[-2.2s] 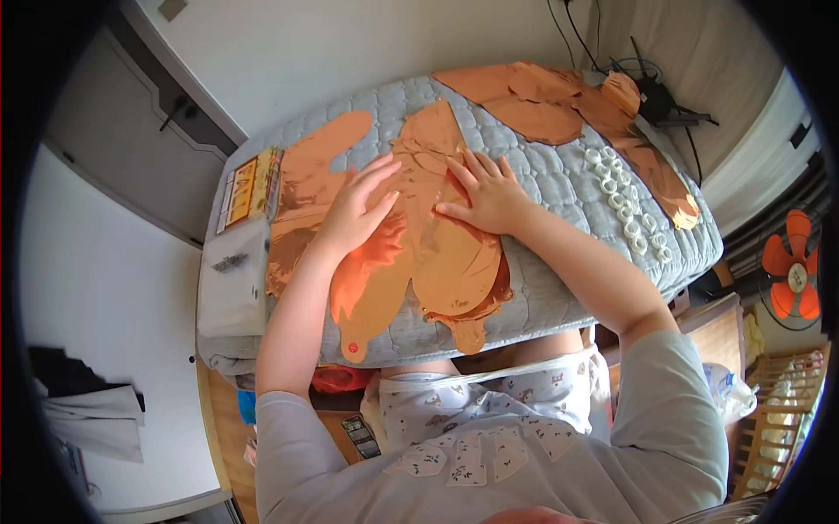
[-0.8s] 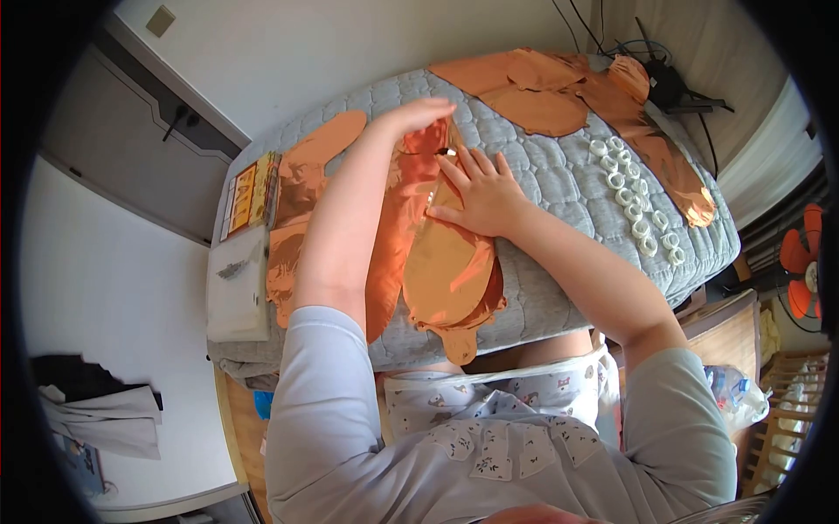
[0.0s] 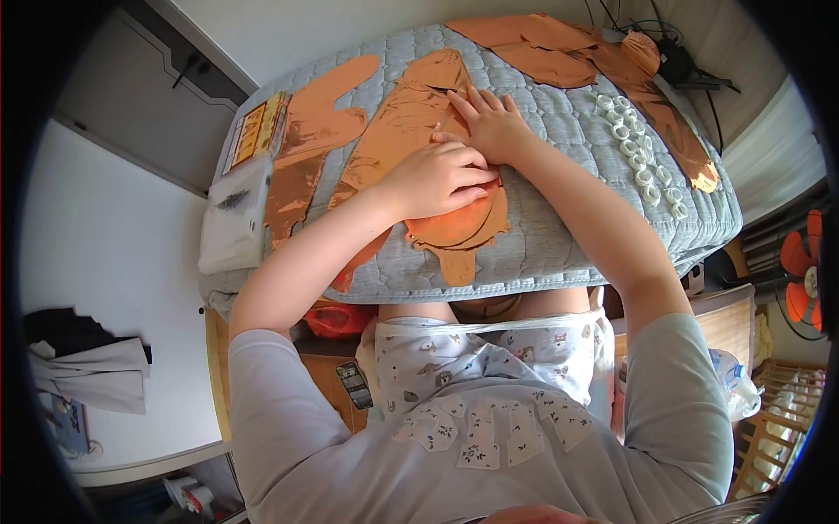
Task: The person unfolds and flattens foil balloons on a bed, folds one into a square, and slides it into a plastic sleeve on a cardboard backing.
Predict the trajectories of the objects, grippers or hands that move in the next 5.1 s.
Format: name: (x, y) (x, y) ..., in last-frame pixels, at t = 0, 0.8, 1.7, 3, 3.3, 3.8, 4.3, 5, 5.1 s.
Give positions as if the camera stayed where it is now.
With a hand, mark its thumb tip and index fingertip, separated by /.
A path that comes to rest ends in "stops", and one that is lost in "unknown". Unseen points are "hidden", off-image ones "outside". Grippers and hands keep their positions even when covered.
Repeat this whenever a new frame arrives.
copper foil letter balloon: (422, 147) (418, 185) (427, 175) (428, 147) (428, 151) (427, 149) (441, 154) (446, 147) (439, 144)
left hand: (482, 191)/(493, 180) (452, 195)/(469, 162) (398, 198)/(412, 194) (453, 207)/(467, 170) (446, 222)/(456, 193) (467, 189)/(459, 173) (449, 221)/(449, 167) (456, 229)/(445, 134) (457, 227)/(443, 129)
right hand: (435, 138)/(453, 89) (465, 155)/(439, 113) (436, 139)/(452, 93) unknown

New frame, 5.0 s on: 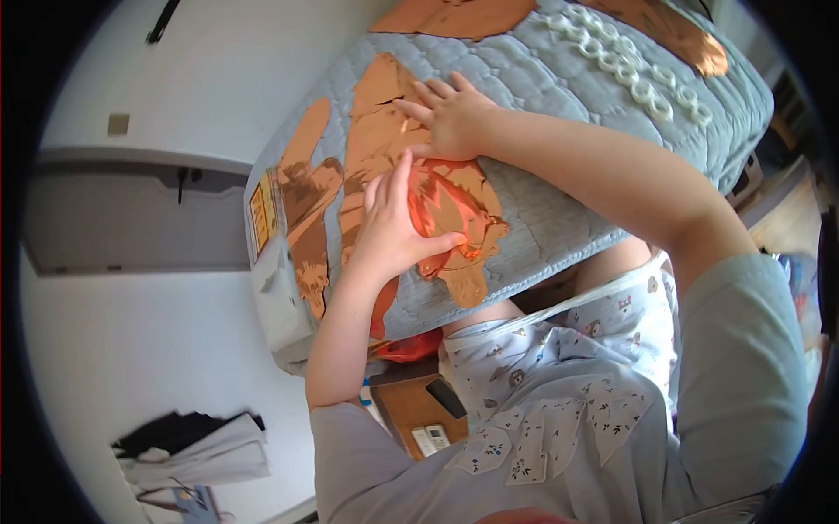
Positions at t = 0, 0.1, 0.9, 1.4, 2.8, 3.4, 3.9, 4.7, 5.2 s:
copper foil letter balloon: (413, 164) (404, 164) (402, 182) (394, 187) (428, 166) (431, 167) (429, 157) (428, 166) (413, 171)
left hand: (458, 243)/(402, 154) (458, 241)/(397, 150) (419, 285)/(371, 250) (352, 289)/(346, 286) (397, 153)/(372, 126) (403, 161)/(385, 127) (401, 160)/(384, 127) (421, 173)/(382, 129) (415, 171)/(383, 126)
right hand: (407, 159)/(399, 103) (408, 160)/(398, 100) (414, 175)/(398, 97) (412, 175)/(398, 98) (429, 146)/(397, 98) (434, 138)/(399, 97) (429, 142)/(408, 105) (415, 119)/(394, 90) (425, 247)/(394, 231)

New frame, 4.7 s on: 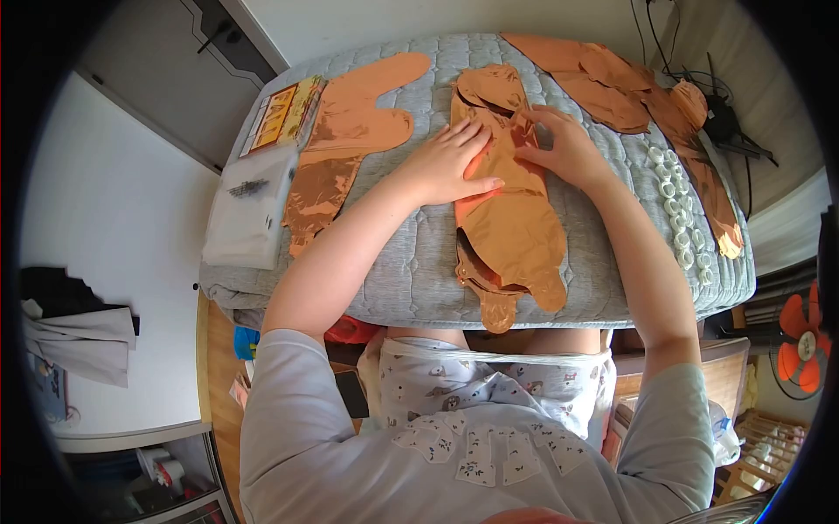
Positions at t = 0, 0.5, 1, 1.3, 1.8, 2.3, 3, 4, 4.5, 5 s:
left hand: (502, 189)/(483, 127) (488, 182)/(486, 125) (483, 140)/(482, 117) (453, 141)/(456, 112) (457, 138)/(452, 87) (504, 177)/(505, 131) (503, 175)/(502, 132) (512, 208)/(505, 134) (506, 184)/(506, 130) unknown
right hand: (524, 144)/(525, 109) (482, 255)/(458, 223) (488, 276)/(460, 229) (487, 276)/(461, 228) (488, 277)/(460, 230) (490, 275)/(460, 226) (530, 165)/(531, 147) (544, 235)/(525, 224) (510, 252)/(504, 231) (510, 252)/(498, 234)

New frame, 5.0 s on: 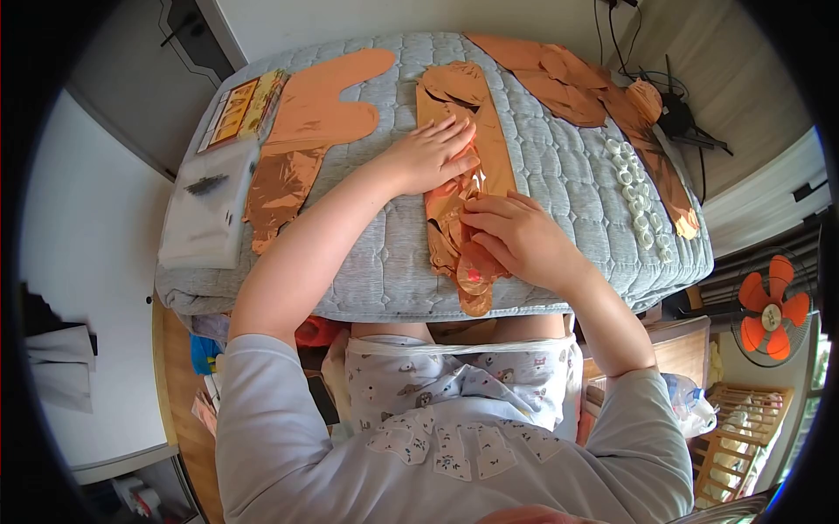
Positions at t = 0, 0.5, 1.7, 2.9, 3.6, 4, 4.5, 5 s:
copper foil letter balloon: (468, 179) (469, 179) (470, 181) (472, 229) (473, 241) (473, 240) (472, 224) (469, 185)
right hand: (482, 237)/(469, 220) (487, 224)/(487, 202) (500, 244)/(493, 160) (515, 282)/(493, 265) (512, 295)/(497, 275) (524, 294)/(505, 264) (505, 290)/(490, 268) (487, 218)/(484, 229)

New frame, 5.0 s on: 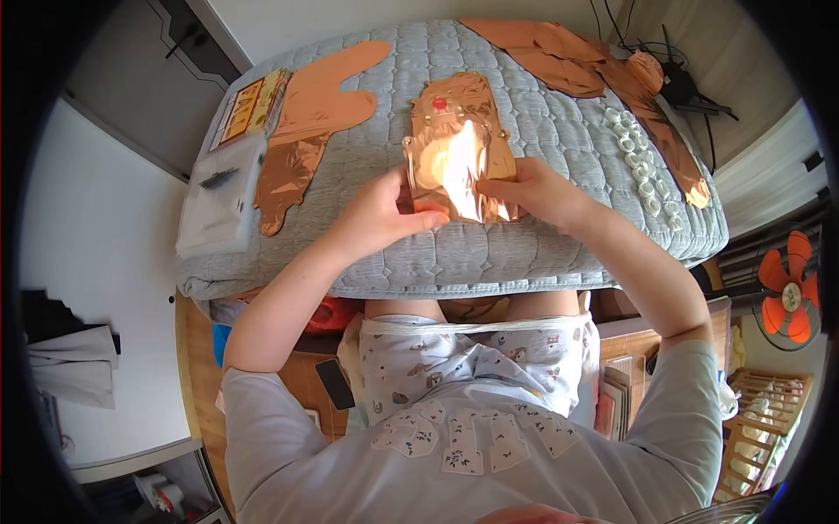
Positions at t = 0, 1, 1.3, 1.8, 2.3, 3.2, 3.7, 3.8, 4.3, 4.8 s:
copper foil letter balloon: (459, 155) (467, 191) (467, 156) stops
left hand: (443, 207)/(438, 187) (434, 255)/(458, 236) (436, 212)/(423, 208) (435, 220)/(418, 190) (430, 217)/(409, 152) (480, 281)/(493, 213) (478, 285)/(494, 218) (478, 285)/(495, 218) (476, 286)/(494, 216) (468, 275)/(461, 214)
right hand: (479, 185)/(480, 197) (508, 260)/(484, 232) (483, 194)/(480, 179) (480, 196)/(475, 185) (477, 188)/(468, 175) (517, 212)/(519, 182) (516, 207)/(521, 179) (518, 210)/(523, 180) (507, 261)/(501, 226) (511, 261)/(504, 226)

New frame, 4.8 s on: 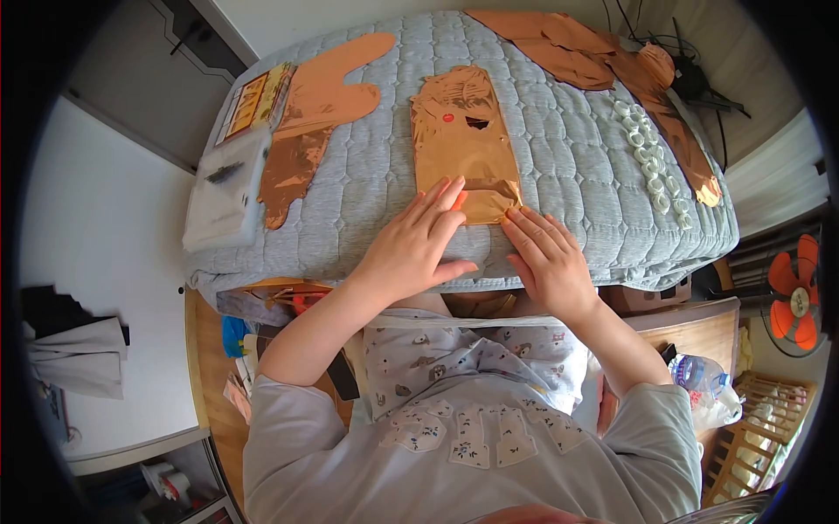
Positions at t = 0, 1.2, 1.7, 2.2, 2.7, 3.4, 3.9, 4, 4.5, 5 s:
copper foil letter balloon: (464, 147) (463, 145) (466, 153) (476, 185) (478, 183) (476, 180) (476, 171) (473, 149) (468, 140) (475, 168)
left hand: (470, 270)/(464, 209) (434, 240)/(424, 171) (433, 258)/(438, 165) (433, 274)/(451, 203) (428, 245)/(453, 196) (426, 229)/(451, 197) (434, 216)/(454, 184) (438, 201)/(442, 171) (432, 180)/(403, 119) (445, 229)/(448, 192)
right hand: (514, 257)/(507, 221) (523, 216)/(525, 161) (516, 263)/(504, 161) (530, 241)/(512, 202) (522, 232)/(506, 196) (517, 227)/(496, 194) (515, 222)/(500, 192) (509, 201)/(506, 178) (492, 147)/(509, 151) (513, 210)/(503, 188)

